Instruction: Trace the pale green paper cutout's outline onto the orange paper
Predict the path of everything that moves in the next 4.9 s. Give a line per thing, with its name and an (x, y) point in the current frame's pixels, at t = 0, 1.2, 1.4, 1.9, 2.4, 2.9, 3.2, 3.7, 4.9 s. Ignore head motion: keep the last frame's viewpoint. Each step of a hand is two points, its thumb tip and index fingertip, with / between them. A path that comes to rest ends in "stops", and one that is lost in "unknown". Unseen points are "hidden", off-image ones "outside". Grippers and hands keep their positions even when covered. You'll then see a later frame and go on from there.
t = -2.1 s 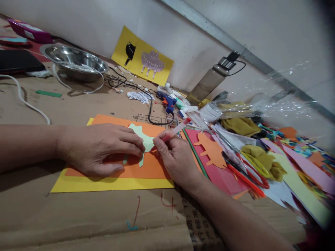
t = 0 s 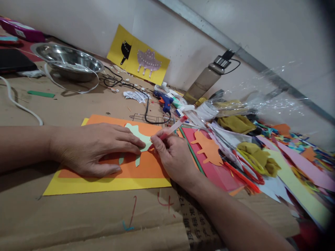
red pen with translucent barrel: (168, 132) (174, 129) (174, 129) (174, 129) (177, 128) (170, 128) stops
left hand: (123, 164)/(139, 160) (123, 164)/(135, 162) (122, 163)/(136, 161) (122, 163)/(135, 163) (121, 164)/(133, 165) (122, 164)/(135, 161) (120, 165)/(133, 160) (121, 162)/(134, 159) (123, 164)/(138, 162)
right hand: (150, 135)/(153, 148) (157, 130)/(158, 141) (157, 130)/(158, 141) (158, 130)/(159, 142) (160, 126)/(160, 137) (156, 122)/(159, 134) (157, 121)/(161, 132) (156, 118)/(161, 130) (148, 119)/(149, 129)

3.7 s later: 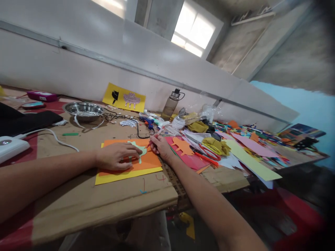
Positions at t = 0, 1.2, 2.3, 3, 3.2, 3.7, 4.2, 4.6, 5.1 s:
red pen with translucent barrel: (156, 137) (155, 135) (156, 136) (158, 135) (157, 136) (155, 140) (152, 142) stops
right hand: (147, 134)/(151, 141) (143, 134)/(144, 140) (147, 141)/(150, 146) (149, 138)/(152, 145) (149, 139)/(152, 145) (144, 145)/(148, 151) (143, 148)/(146, 154) (142, 148)/(146, 155) (141, 150)/(146, 158)

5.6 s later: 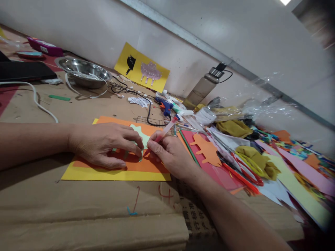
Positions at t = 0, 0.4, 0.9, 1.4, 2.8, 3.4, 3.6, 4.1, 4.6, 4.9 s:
right hand: (144, 141)/(149, 153) (144, 143)/(148, 154) (144, 144)/(148, 155) (144, 143)/(148, 154) (141, 147)/(147, 156) stops

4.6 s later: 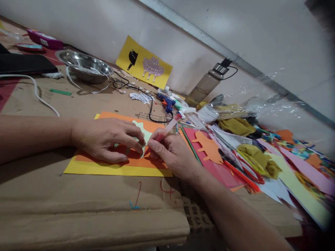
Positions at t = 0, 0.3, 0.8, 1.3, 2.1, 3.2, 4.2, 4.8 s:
left hand: (128, 157)/(142, 158) (127, 157)/(141, 158) (127, 153)/(140, 158) (128, 151)/(141, 160) (128, 151)/(140, 159) (127, 150)/(140, 156) (126, 145)/(137, 156) (128, 146)/(137, 156)

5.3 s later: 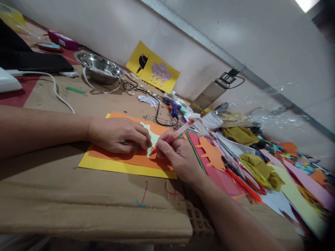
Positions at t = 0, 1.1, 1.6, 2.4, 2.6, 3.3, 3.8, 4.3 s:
right hand: (153, 140)/(156, 151) (152, 144)/(155, 154) (157, 134)/(160, 147) (153, 143)/(156, 155) (152, 144)/(155, 155) (155, 141)/(157, 152) (156, 141)/(158, 151) (153, 144)/(155, 153)

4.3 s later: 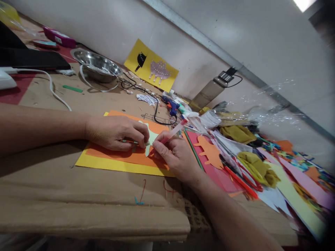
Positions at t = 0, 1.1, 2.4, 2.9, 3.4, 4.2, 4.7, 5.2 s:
right hand: (151, 142)/(153, 152) (151, 142)/(154, 151) (151, 139)/(152, 146) (152, 137)/(154, 144) (151, 138)/(153, 144) (151, 139)/(153, 146) (150, 140)/(152, 148) (149, 141)/(151, 149)

